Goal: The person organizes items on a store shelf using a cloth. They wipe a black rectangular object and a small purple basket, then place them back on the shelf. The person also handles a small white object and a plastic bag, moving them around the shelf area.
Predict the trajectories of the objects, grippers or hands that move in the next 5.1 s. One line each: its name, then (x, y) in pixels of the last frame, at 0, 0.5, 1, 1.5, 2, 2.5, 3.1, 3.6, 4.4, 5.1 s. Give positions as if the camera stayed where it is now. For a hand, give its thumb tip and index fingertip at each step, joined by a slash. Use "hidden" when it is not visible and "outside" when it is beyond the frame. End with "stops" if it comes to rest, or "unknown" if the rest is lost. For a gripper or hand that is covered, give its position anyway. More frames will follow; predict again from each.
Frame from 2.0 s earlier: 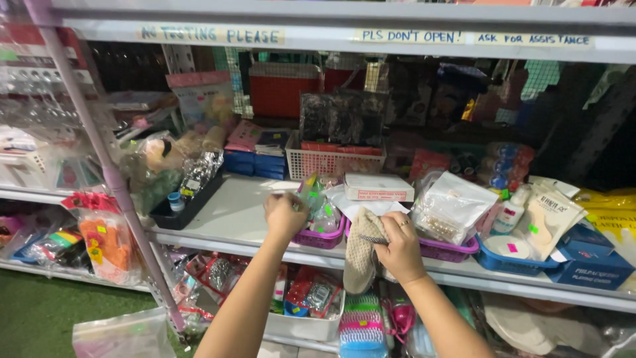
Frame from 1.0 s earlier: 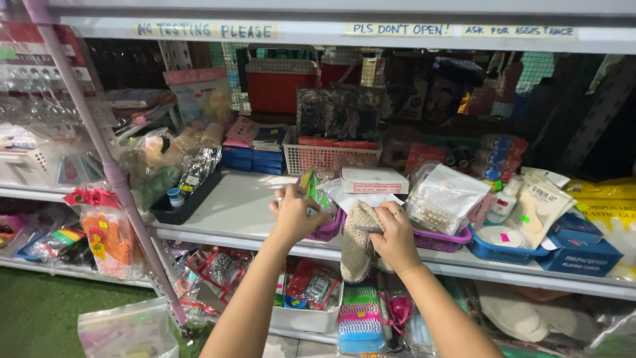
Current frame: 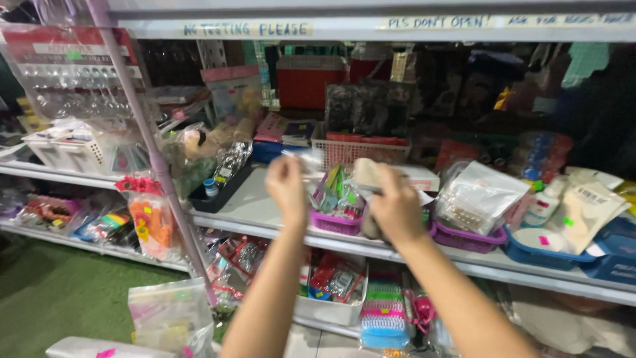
beige knitted cloth: (368, 179) (388, 208) (388, 208) (395, 207) (382, 188) (420, 174) (387, 220) (374, 204) stops
small clear packet with green sticker: (305, 163) (231, 203) stops
small clear packet with green sticker: hidden hidden hidden (345, 172) (350, 181) (357, 193) (362, 194) (260, 173) (254, 193) (250, 208)
left hand: (296, 158)/(299, 159) (230, 195)/(220, 192) (237, 185)/(227, 170) (352, 198)/(355, 181) (373, 191)/(384, 186) (343, 188)/(356, 187) (364, 196)/(354, 192) (275, 171)/(264, 173) (255, 197)/(236, 195) (300, 179)/(299, 201)
right hand: (384, 190)/(380, 168) (398, 209)/(393, 187) (399, 207)/(393, 187) (403, 207)/(399, 187) (375, 187)/(385, 162) (422, 176)/(417, 174) (382, 195)/(382, 183) (391, 211)/(378, 188) (390, 210)/(379, 189) (393, 210)/(384, 187)

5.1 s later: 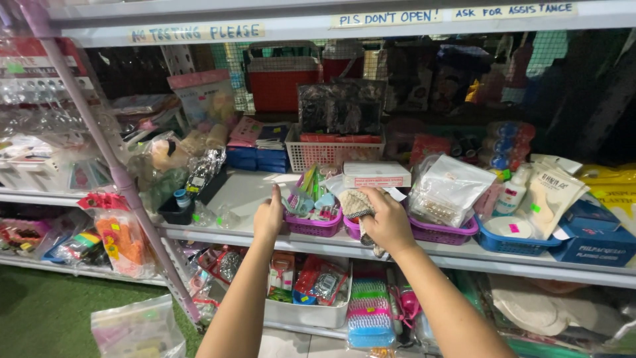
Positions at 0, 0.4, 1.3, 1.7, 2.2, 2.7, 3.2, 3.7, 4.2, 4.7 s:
beige knitted cloth: (356, 206) (356, 206) (358, 207) (358, 207) (373, 205) (305, 264) (283, 303) (381, 272) (298, 302) (303, 287)
small purple basket: (313, 219) (314, 219) (288, 187) (301, 172) (274, 184) (334, 314) (304, 347) outside (263, 270) (275, 274)
bunch of small pastel packaged items: (313, 196) (313, 196) (290, 184) (317, 208) (259, 238) stops
left hand: (276, 186)/(278, 208) (308, 215)/(291, 221) (258, 176)/(250, 189) (307, 196)/(283, 171) (240, 185)/(223, 179) (284, 266)/(286, 248) (265, 302)/(270, 276) (298, 304)/(297, 272) (273, 286)/(305, 273) (318, 311)/(278, 268)
right hand: (371, 212)/(360, 189) (370, 212)/(362, 188) (369, 213)/(364, 189) (370, 213)/(364, 189) (378, 209)/(375, 181) (303, 284)/(297, 249) (289, 328)/(286, 308) (391, 283)/(377, 275) (298, 333)/(292, 297) (302, 315)/(287, 298)

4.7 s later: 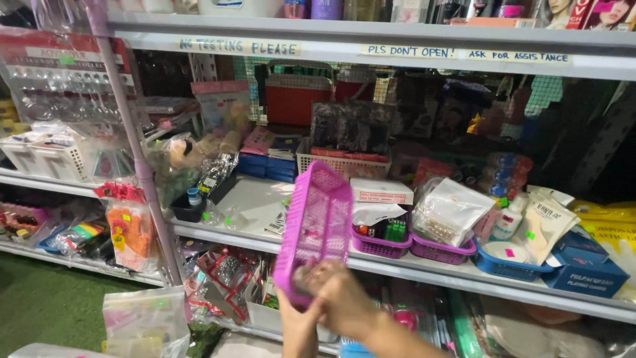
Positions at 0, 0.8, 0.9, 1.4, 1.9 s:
beige knitted cloth: (310, 276) (361, 225) (388, 227) (418, 196) (323, 219)
small purple basket: (316, 231) (301, 253) (305, 243) (352, 266) (371, 269)
left hand: (323, 299)/(286, 259) (256, 281)/(244, 266) (270, 285)/(252, 271) (314, 311)/(312, 291) (318, 295)/(325, 286)
right hand: (307, 302)/(295, 284) (346, 253)/(355, 224) (337, 268)/(340, 253) (427, 213)/(404, 203) (401, 249)/(387, 241)

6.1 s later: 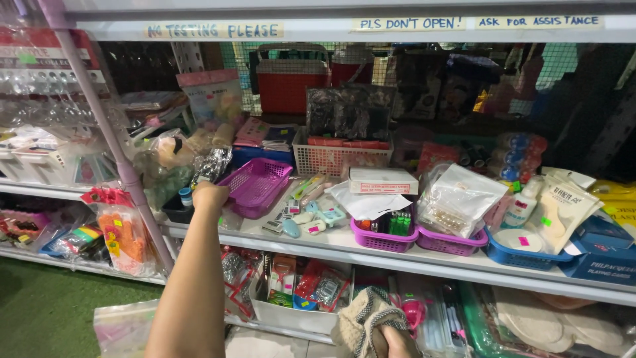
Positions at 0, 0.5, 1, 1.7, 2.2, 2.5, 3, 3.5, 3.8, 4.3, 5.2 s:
small purple basket: (255, 186) (255, 186) (255, 186) (239, 181) (240, 181) (241, 182) (240, 183) (241, 183) (243, 179) (280, 186) (283, 186)
left hand: (227, 189)/(215, 193) (232, 193)/(213, 194) (236, 192)/(209, 194) (244, 205)/(213, 190) (242, 209)/(216, 195) (243, 213)/(221, 195) (244, 217)/(221, 193) (248, 216)/(228, 194) (252, 208)/(233, 192) (282, 201)/(260, 190) (190, 202)/(167, 211)

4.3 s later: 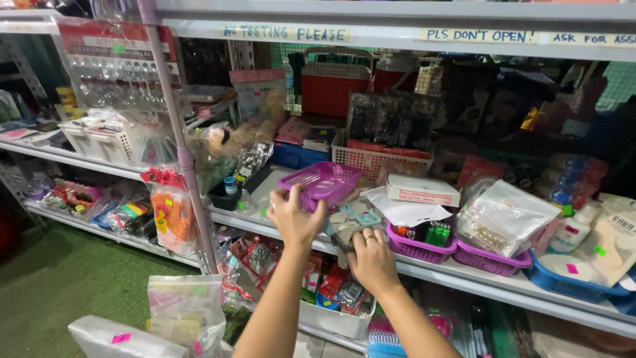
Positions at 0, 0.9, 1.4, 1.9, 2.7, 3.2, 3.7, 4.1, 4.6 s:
left hand: (323, 201)/(303, 188) (235, 193)/(213, 199) (254, 186)/(232, 181) (262, 199)/(226, 195) (259, 199)/(229, 197) (258, 195)/(234, 189) (243, 190)/(228, 192) (243, 193)/(222, 195) (289, 195)/(269, 185)

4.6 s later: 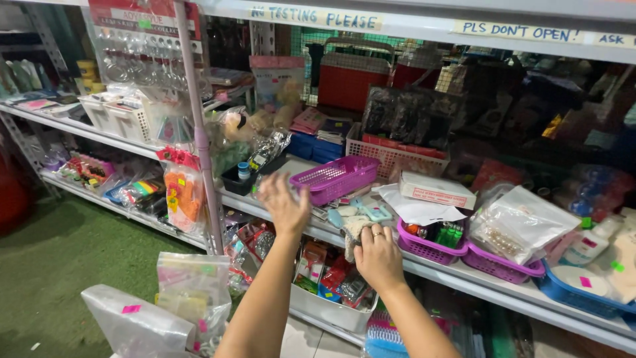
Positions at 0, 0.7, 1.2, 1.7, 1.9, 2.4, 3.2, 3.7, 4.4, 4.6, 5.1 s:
beige knitted cloth: (355, 231) (392, 243) (460, 199) (314, 311) (401, 279) (403, 300) (355, 309) (357, 306) (395, 312) (397, 325) (390, 330)
small purple basket: (335, 179) (340, 177) (387, 269) (374, 235) (342, 225) (368, 239) (305, 245) (308, 242) (331, 187) (333, 179) (314, 182)
left hand: (304, 184)/(284, 172) (369, 214)/(359, 223) (411, 337)/outside (403, 325)/(377, 335) (400, 335)/(378, 316) (412, 339)/(386, 314) (322, 316)/(296, 293) (336, 317)/(310, 303) (349, 217)/(325, 205) (344, 202)/(322, 192) (334, 199)/(313, 188)
right hand: (358, 245)/(365, 231) (397, 243)/(385, 227) (454, 200)/(433, 199) (407, 281)/(388, 276) (403, 290)/(381, 277) (390, 289)/(379, 287) (334, 284)/(344, 294) (332, 280)/(347, 295) (383, 289)/(392, 297) (384, 306)/(392, 310) (377, 319)/(381, 315)

